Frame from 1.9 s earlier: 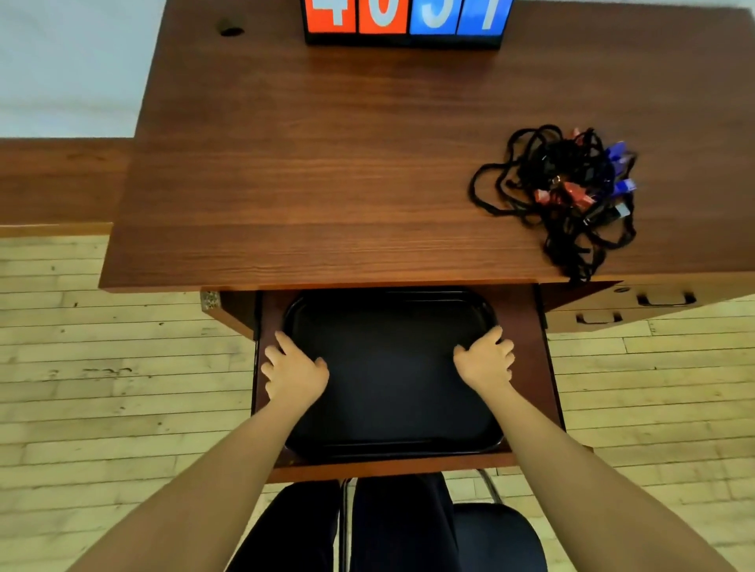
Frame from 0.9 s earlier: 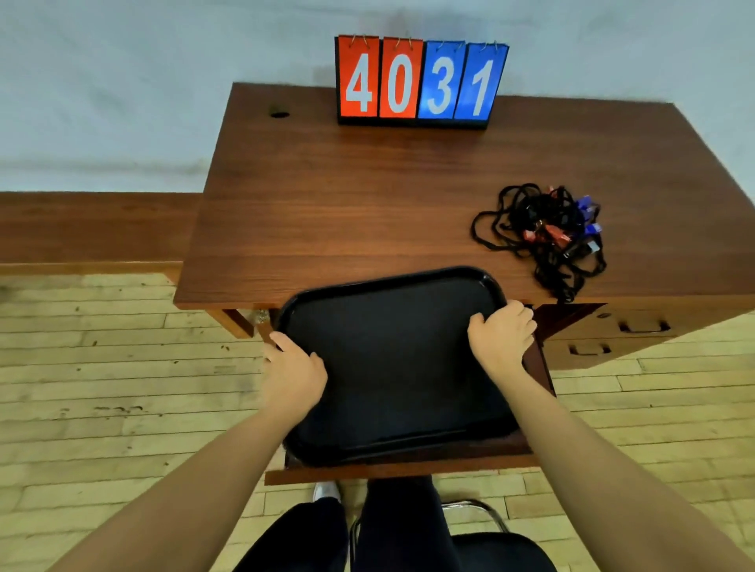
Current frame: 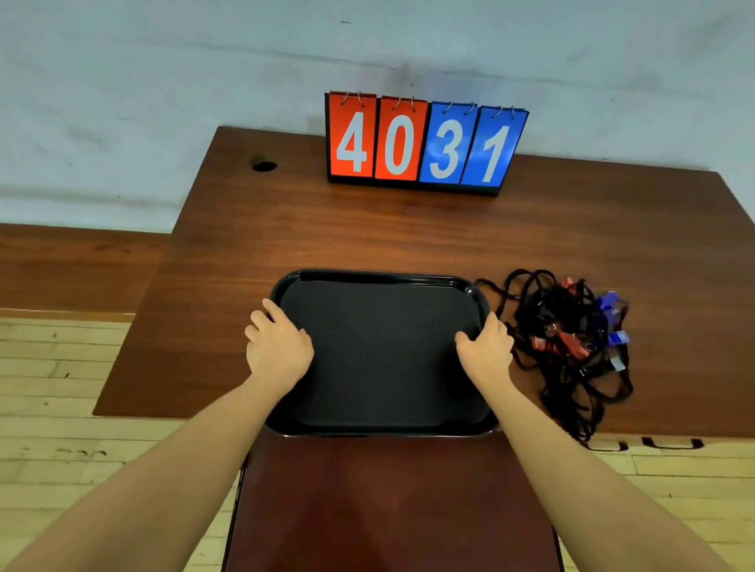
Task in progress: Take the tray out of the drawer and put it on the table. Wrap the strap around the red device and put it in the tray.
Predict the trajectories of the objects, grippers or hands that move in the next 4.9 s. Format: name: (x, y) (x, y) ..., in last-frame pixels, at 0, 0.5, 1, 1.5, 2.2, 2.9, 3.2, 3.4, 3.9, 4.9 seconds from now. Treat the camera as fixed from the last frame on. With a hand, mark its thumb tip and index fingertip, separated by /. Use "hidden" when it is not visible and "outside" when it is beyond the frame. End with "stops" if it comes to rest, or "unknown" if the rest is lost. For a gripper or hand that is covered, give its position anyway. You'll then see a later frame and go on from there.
black plastic tray: (381, 351) (391, 332) (385, 334) stops
red whistle with black strap: (573, 344) (573, 344) (573, 344) (566, 339) (550, 272) (481, 261) (459, 258) (456, 264) (449, 256) (441, 275)
left hand: (303, 328)/(262, 297) (317, 315)/(286, 286) (411, 332)/(407, 325) (537, 335)/(535, 332) (531, 283)/(534, 270) (469, 262)/(474, 249) (447, 254)/(452, 246) (443, 264)/(448, 256) (434, 265)/(440, 257) (439, 268)/(441, 262)
right hand: (460, 330)/(494, 313) (463, 323)/(490, 304) (507, 342)/(502, 335) (567, 344)/(566, 320) (548, 275)/(561, 248) (476, 259)/(483, 254) (483, 255)/(479, 253) (489, 254)/(479, 254) (486, 257)/(477, 256) (450, 287)/(443, 274)

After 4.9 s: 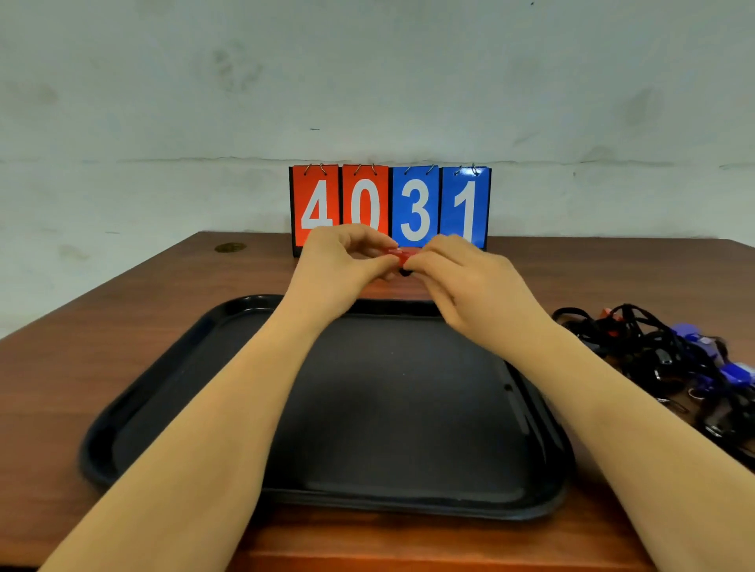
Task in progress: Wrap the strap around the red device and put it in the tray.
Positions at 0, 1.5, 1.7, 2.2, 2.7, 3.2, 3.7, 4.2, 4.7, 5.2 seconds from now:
red whistle with black strap: (401, 256) (410, 239) (411, 243) (415, 243) (420, 225) (393, 206) (380, 240) (395, 257) (416, 275) (394, 229)
left hand: (401, 255)/(400, 244) (386, 252)/(382, 242) (387, 251)/(383, 242) (402, 251)/(402, 239) (399, 234)/(402, 219) (376, 223)/(373, 215) (369, 249)/(368, 240) (384, 263)/(389, 250) (395, 274)/(400, 262) (372, 244)/(372, 232)
right hand: (418, 273)/(408, 266) (402, 275)/(400, 285) (409, 265)/(400, 264) (416, 215)/(408, 208) (410, 202)/(409, 198) (393, 245)/(383, 242) (388, 246)/(377, 251) (399, 240)/(396, 240) (420, 235)/(414, 227) (398, 263)/(391, 258)

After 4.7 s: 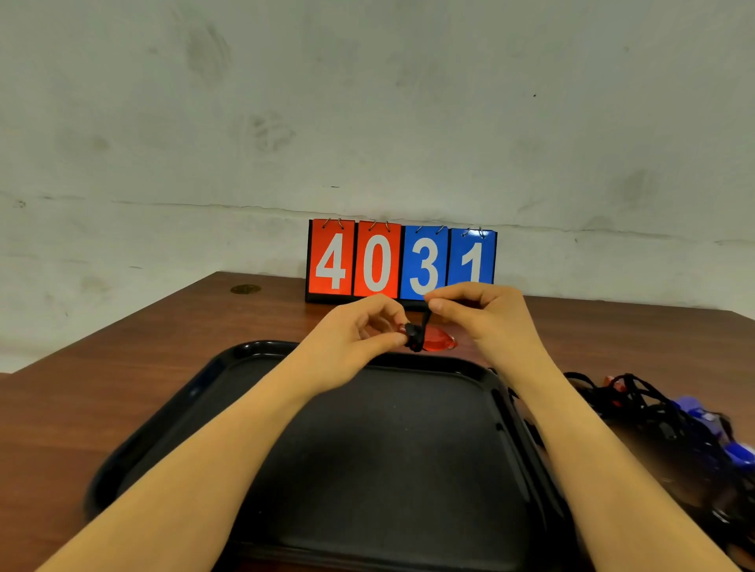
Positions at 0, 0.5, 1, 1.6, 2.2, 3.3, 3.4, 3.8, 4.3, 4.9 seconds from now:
red whistle with black strap: (426, 337) (408, 293) (391, 297) (401, 318) (422, 322) (389, 311) (392, 312) (406, 320) (419, 316) (405, 297)
left hand: (405, 332)/(410, 322) (385, 303)/(385, 292) (373, 300)/(374, 294) (387, 318)/(388, 308) (402, 325)/(405, 315) (376, 308)/(377, 299) (380, 311)/(381, 302) (388, 322)/(392, 309) (399, 321)/(405, 311) (389, 311)/(385, 300)
right hand: (430, 297)/(425, 290) (408, 321)/(402, 316) (398, 312)/(393, 319) (411, 304)/(403, 301) (429, 298)/(424, 297) (408, 323)/(405, 315) (409, 315)/(403, 308) (418, 303)/(409, 294) (428, 294)/(429, 289) (420, 296)/(416, 283)

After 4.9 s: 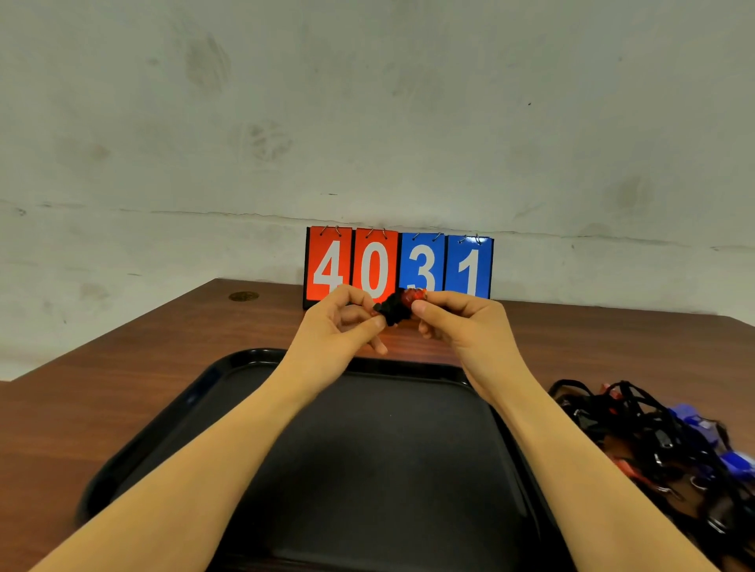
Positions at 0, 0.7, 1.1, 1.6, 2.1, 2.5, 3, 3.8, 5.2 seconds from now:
red whistle with black strap: (400, 305) (395, 317) (387, 325) (386, 328) (378, 326) (379, 332) (377, 333) (374, 336) (380, 329)
left hand: (384, 319)/(380, 308) (399, 324)/(396, 301) (407, 336)/(390, 314) (405, 339)/(401, 305) (395, 336)/(392, 305) (397, 341)/(394, 313) (383, 316)/(386, 314) (390, 327)/(394, 327) (399, 334)/(396, 315)
right hand: (415, 305)/(410, 292) (406, 313)/(407, 306) (406, 314)/(404, 312) (403, 314)/(408, 312) (400, 323)/(396, 317) (397, 327)/(391, 322) (391, 328)/(388, 321) (390, 337)/(389, 331) (400, 323)/(389, 308)

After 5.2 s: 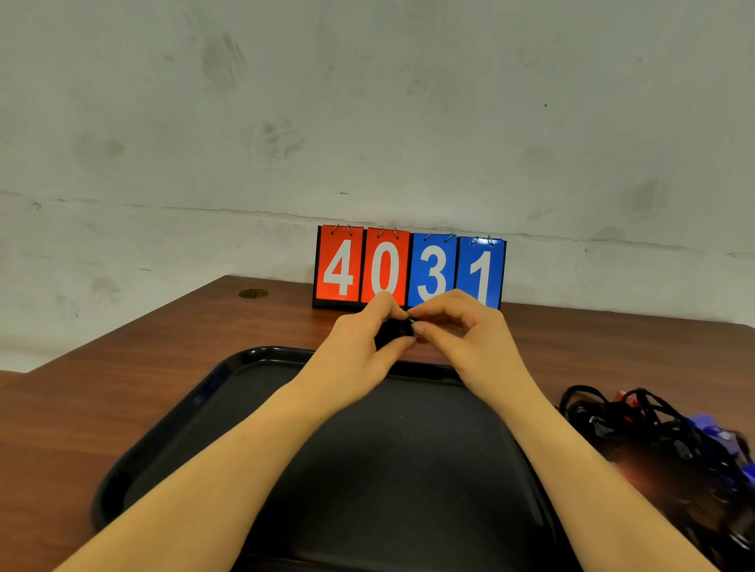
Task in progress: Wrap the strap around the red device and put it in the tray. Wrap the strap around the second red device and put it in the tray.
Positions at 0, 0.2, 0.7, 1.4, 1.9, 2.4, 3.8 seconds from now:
red whistle with black strap: (396, 330) (395, 333) (395, 331) (391, 337) (375, 329) (291, 351) (271, 360)
left hand: (414, 335)/(410, 316) (416, 336)/(412, 319) (414, 336)/(414, 321) (402, 345)/(409, 320) (383, 339)/(388, 312) (282, 353)/(286, 334) (336, 359)/(340, 354)
right hand: (414, 324)/(404, 309) (413, 324)/(403, 313) (416, 324)/(414, 319) (409, 330)/(406, 337) (392, 324)/(394, 334) (301, 359)/(307, 365) (395, 360)/(389, 368)

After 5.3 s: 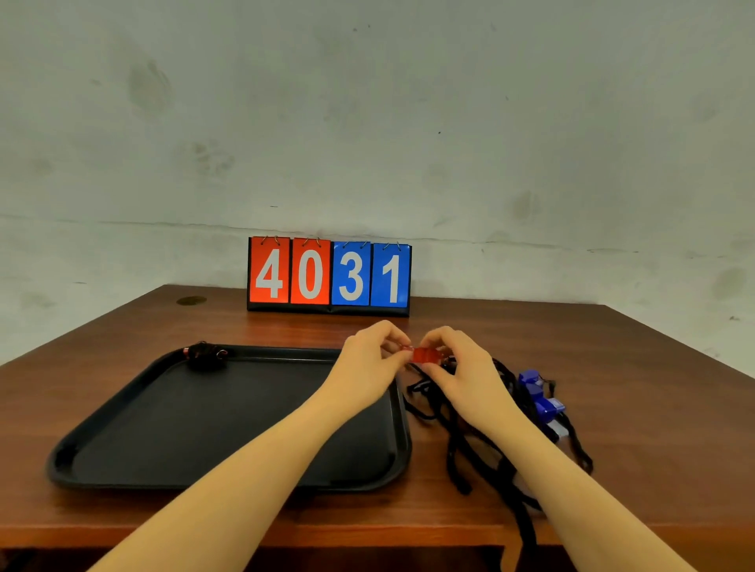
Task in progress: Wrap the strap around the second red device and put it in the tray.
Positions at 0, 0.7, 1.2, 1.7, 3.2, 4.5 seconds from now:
red whistle with black strap: (427, 355) (336, 308) (321, 308) (321, 320) (317, 321) (325, 310)
black whistle with black strap: hidden hidden (338, 358) (341, 361) (327, 369) (327, 369)
left hand: (413, 348)/(413, 339) (320, 300)/(325, 287) (305, 305)/(312, 296) (306, 316)/(313, 309) (320, 324)/(321, 300) (313, 318)/(315, 311)
right hand: (417, 363)/(416, 346) (353, 310)/(350, 309) (352, 321)/(347, 318) (360, 319)/(361, 321) (358, 306)/(353, 312) (321, 342)/(319, 342)

